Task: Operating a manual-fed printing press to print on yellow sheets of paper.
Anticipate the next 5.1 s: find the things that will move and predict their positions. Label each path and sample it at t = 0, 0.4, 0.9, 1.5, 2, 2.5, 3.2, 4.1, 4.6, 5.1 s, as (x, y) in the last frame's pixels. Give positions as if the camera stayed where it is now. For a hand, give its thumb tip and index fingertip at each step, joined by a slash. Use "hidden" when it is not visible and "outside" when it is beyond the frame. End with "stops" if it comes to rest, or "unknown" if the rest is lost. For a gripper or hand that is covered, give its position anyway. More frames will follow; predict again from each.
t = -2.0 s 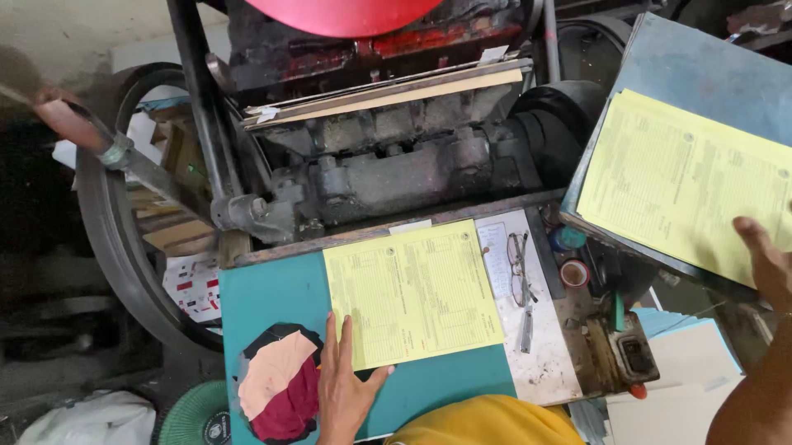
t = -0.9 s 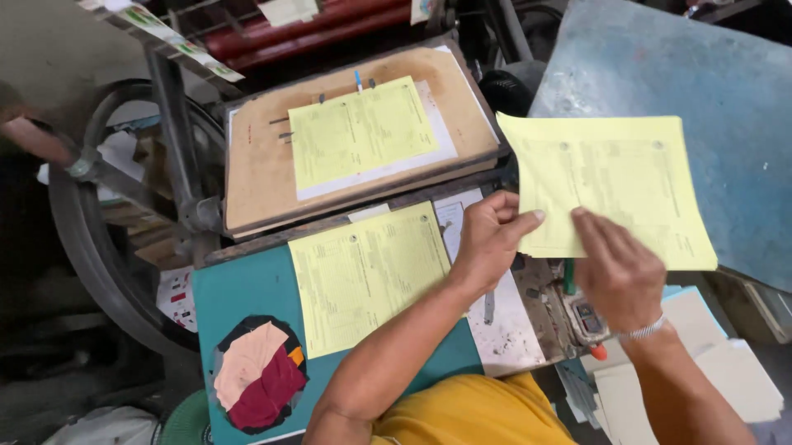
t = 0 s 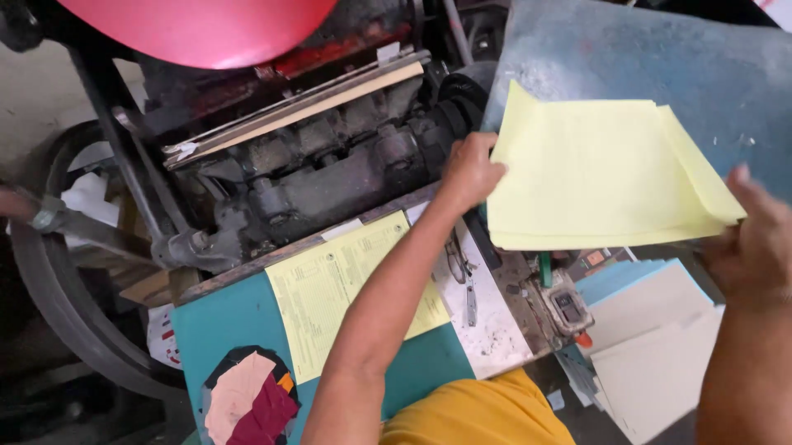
stack of yellow sheets: (600, 176) (641, 120) (664, 118) (567, 184) (568, 177) (571, 183) (563, 194) (548, 201) (580, 196) (576, 193)
left hand: (501, 161)/(504, 142) (522, 118)/(517, 98) (537, 133)/(520, 107) (502, 169)/(505, 151) (490, 172)/(501, 151) (488, 171)/(497, 147) (490, 171)/(497, 147) (484, 172)/(495, 151) (490, 172)/(500, 150) (486, 171)/(500, 142)
right hand: (749, 189)/(705, 193) (719, 142)/(731, 131) (706, 155)/(723, 132) (647, 179)/(611, 166) (642, 174)/(634, 156) (659, 139)/(644, 138) (619, 149)/(646, 122) (570, 155)/(588, 131) (748, 132)/(667, 134) (681, 169)/(685, 160)

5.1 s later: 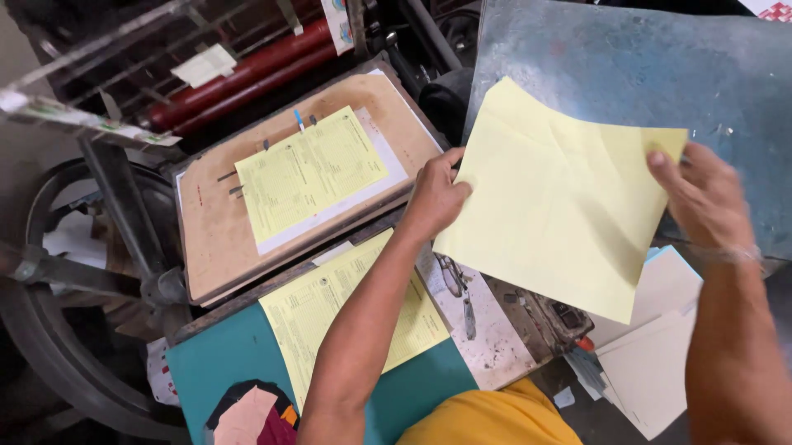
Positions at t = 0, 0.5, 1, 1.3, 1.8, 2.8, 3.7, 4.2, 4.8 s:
stack of yellow sheets: (557, 200) (561, 207) (565, 205) (569, 200) (586, 208) (603, 218) (623, 112) (619, 138) (630, 174)
left hand: (464, 189)/(476, 158) (503, 122)/(505, 109) (550, 164)/(529, 106) (535, 107)/(526, 98) (560, 117)/(545, 113) (637, 191)/(599, 133) (503, 146)/(500, 119) (499, 159)/(488, 136) (520, 203)/(476, 163)
right hand: (655, 166)/(659, 156) (645, 192)/(652, 179) (647, 184)/(657, 173) (651, 182)/(661, 171) (653, 181)/(663, 166) (643, 180)/(658, 157) (718, 151)/(724, 148) (678, 140)/(696, 109) (670, 175)/(662, 157)

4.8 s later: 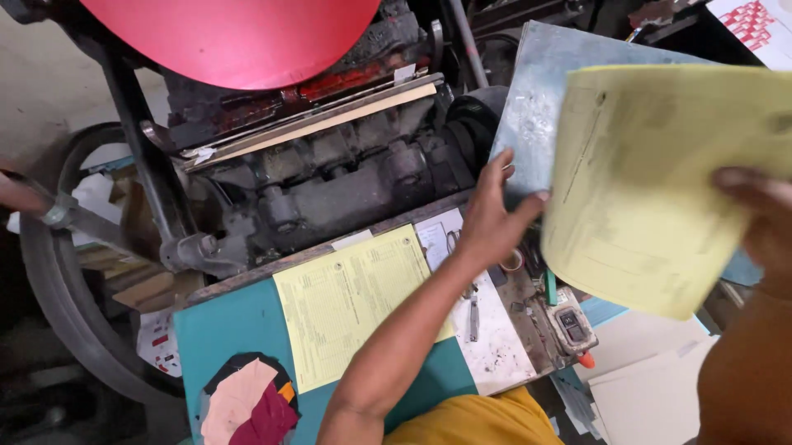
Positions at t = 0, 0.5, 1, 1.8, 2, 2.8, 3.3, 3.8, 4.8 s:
stack of yellow sheets: (656, 183) (622, 163) (587, 157) (570, 154) stops
metal lever with orange handle: (59, 211) (59, 211) (59, 211) (59, 211) (59, 211) (61, 232) (61, 244) (85, 366) (85, 366)
yellow printed sheet: (334, 144) (334, 144) (334, 144) (334, 144) (334, 144) (334, 144) (334, 144) (333, 162) (330, 203)
yellow printed sheet: hidden hidden hidden hidden hidden hidden hidden (553, 176) (332, 150)
left hand: (544, 194)/(507, 150) (520, 180)/(512, 157) (357, 329)/(306, 281) (349, 349)/(288, 305) (346, 336)/(294, 300) unknown
right hand: (692, 192)/(688, 174) (707, 157)/(711, 143) (635, 212)/(639, 213) (509, 249)/(504, 238) (497, 251)/(488, 236) (373, 173)/(396, 147) (458, 195)/(464, 170) (566, 218)/(566, 200) (425, 149)/(418, 149)

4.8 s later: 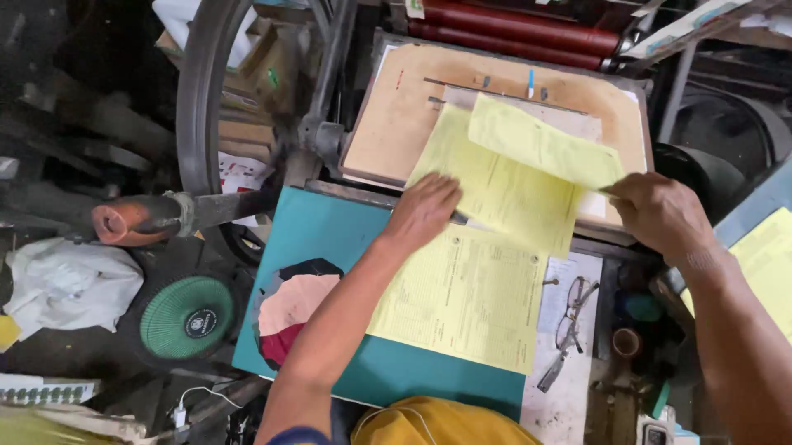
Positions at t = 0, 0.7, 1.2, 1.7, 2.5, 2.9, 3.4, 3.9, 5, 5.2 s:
yellow printed sheet: (495, 192) (468, 288) (490, 303) (490, 303) hidden hidden hidden hidden hidden hidden
yellow printed sheet: (544, 146) (537, 118) (537, 118) (537, 118) (428, 308) (473, 308) (473, 308) (473, 308) hidden hidden
yellow printed sheet: hidden hidden hidden (727, 274) (497, 133) (503, 134) (510, 136) (519, 139) (474, 292) (474, 292)
yellow printed sheet: hidden hidden hidden hidden hidden hidden (771, 334) (627, 225) hidden hidden
left hand: (449, 216)/(455, 189) (415, 343)/(393, 277) (407, 331)/(384, 253) (512, 216)/(511, 177) (379, 347)/(380, 308) (404, 363)/(384, 294) (414, 348)/(385, 278) (506, 205)/(489, 141) (413, 352)/(393, 285) (426, 342)/(408, 265)
right hand: (619, 200)/(609, 194) (607, 249)/(626, 210) unknown

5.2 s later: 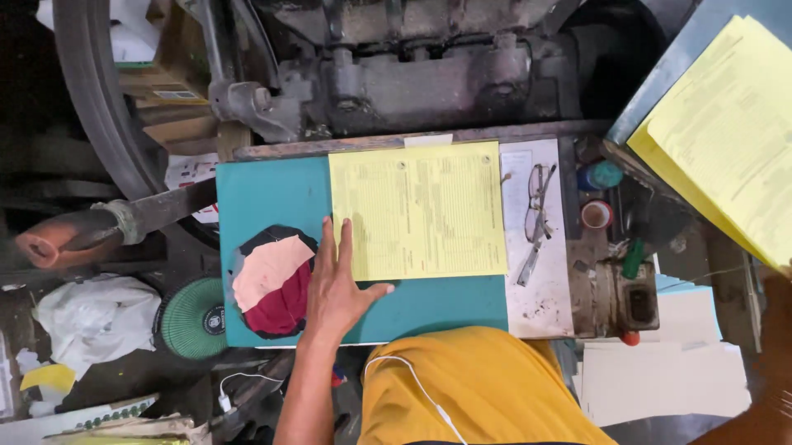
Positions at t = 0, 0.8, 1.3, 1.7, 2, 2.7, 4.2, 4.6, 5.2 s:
yellow printed sheet: hidden (389, 53) (371, 237) (391, 226) (391, 226) (391, 226) hidden hidden hidden
yellow printed sheet: (730, 133) (514, 66) (390, 45) (388, 45) (386, 45) (381, 45) (363, 222) (363, 222) hidden
yellow printed sheet: hidden hidden hidden hidden (729, 154) (530, 69) hidden (395, 23) (377, 217)
yellow printed sheet: hidden hidden hidden hidden hidden hidden hidden (658, 92) (397, 34)
left hand: (388, 285)/(343, 219) (410, 136)/(384, 80) (334, 296)/(339, 269) (381, 306)/(335, 250) (375, 292)/(332, 236) (418, 119)/(385, 64) (326, 246)/(274, 201) (409, 127)/(384, 79) (323, 266)/(327, 245)
right hand: (713, 307)/(716, 283) (599, 124)/(581, 116) (466, 62)/(455, 53) (605, 220)/(660, 160) (749, 301)/(766, 289) (628, 137)/(618, 130) unknown

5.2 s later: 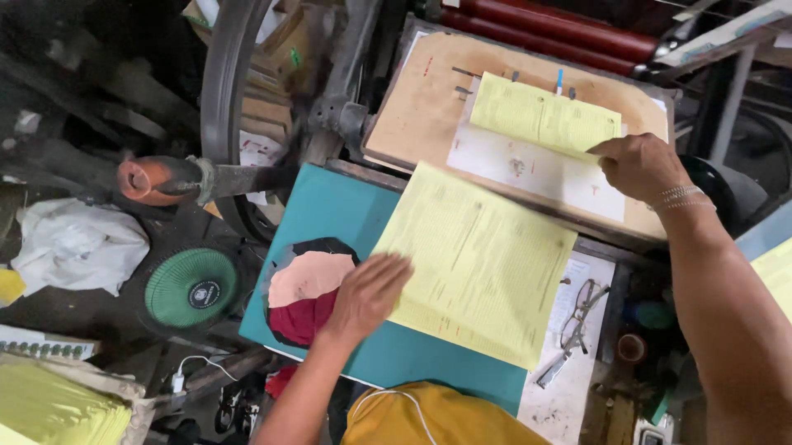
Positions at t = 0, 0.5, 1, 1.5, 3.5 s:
yellow printed sheet: (470, 265) (485, 290) (485, 290) (485, 290) hidden
yellow printed sheet: (544, 117) (554, 123) (565, 129) (578, 136) (578, 136)
yellow printed sheet: hidden hidden outside (754, 303) (590, 146)
left hand: (392, 282)/(408, 266) (416, 339)/(399, 275) (421, 343)/(412, 266) (540, 214)/(543, 154) (544, 208)/(552, 156)
right hand: (606, 160)/(594, 153) (649, 297)/(678, 260) outside (774, 374)/(762, 366) (771, 386)/(759, 378)

